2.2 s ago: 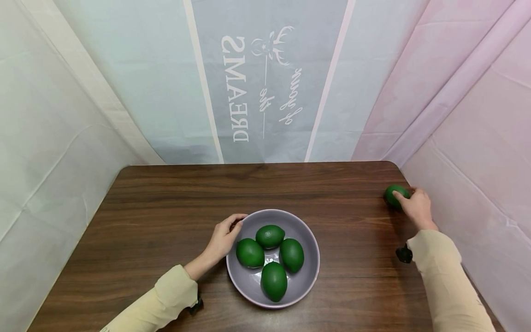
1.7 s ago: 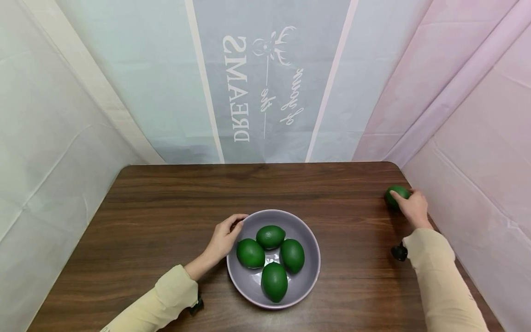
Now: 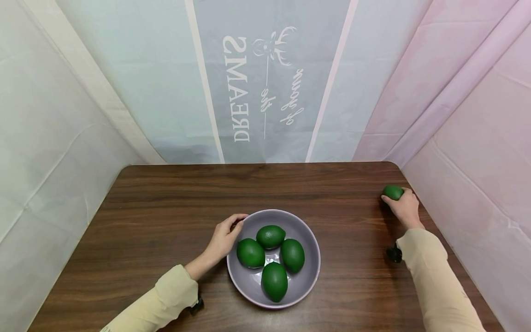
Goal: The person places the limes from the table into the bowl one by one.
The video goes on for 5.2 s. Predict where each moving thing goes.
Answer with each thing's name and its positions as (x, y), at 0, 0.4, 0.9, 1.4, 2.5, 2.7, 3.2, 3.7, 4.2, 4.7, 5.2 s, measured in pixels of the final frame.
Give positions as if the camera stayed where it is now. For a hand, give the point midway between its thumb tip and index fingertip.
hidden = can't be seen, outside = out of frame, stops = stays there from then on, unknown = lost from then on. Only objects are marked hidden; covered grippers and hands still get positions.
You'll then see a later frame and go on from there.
green lime: (394, 194) (390, 193) (386, 190) (383, 188) (374, 184) (372, 184) (368, 183) (363, 184) (358, 185) (353, 187) (347, 189)
right hand: (402, 193) (399, 192) (393, 189) (390, 186) (380, 181) (378, 181) (373, 180) (367, 181) (361, 182) (356, 185) (349, 188)

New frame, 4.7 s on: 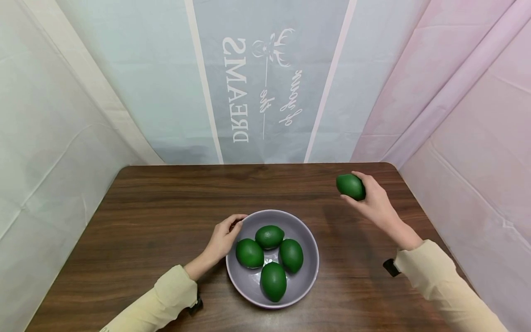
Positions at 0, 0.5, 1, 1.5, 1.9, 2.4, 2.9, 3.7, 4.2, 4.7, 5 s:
green lime: (351, 187) (345, 189) (340, 192) (335, 195) (331, 197) (326, 201) (321, 206) (311, 213) (305, 218) (299, 223) (295, 227)
right hand: (354, 185) (348, 188) (342, 192) (336, 195) (332, 197) (327, 201) (321, 207) (311, 215) (305, 219) (298, 226) (294, 229)

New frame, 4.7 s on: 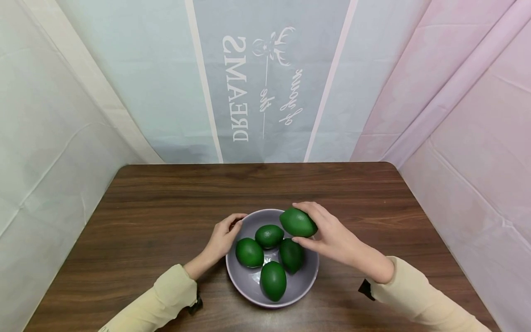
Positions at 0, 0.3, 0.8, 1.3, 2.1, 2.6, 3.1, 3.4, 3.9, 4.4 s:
green lime: (299, 223) (295, 227) (290, 232) (286, 238) (282, 245) (280, 251) (278, 251) stops
right hand: (298, 226) (294, 229) (289, 234) (285, 239) (280, 248) (277, 253) (275, 254) (274, 254) (275, 254) (277, 250)

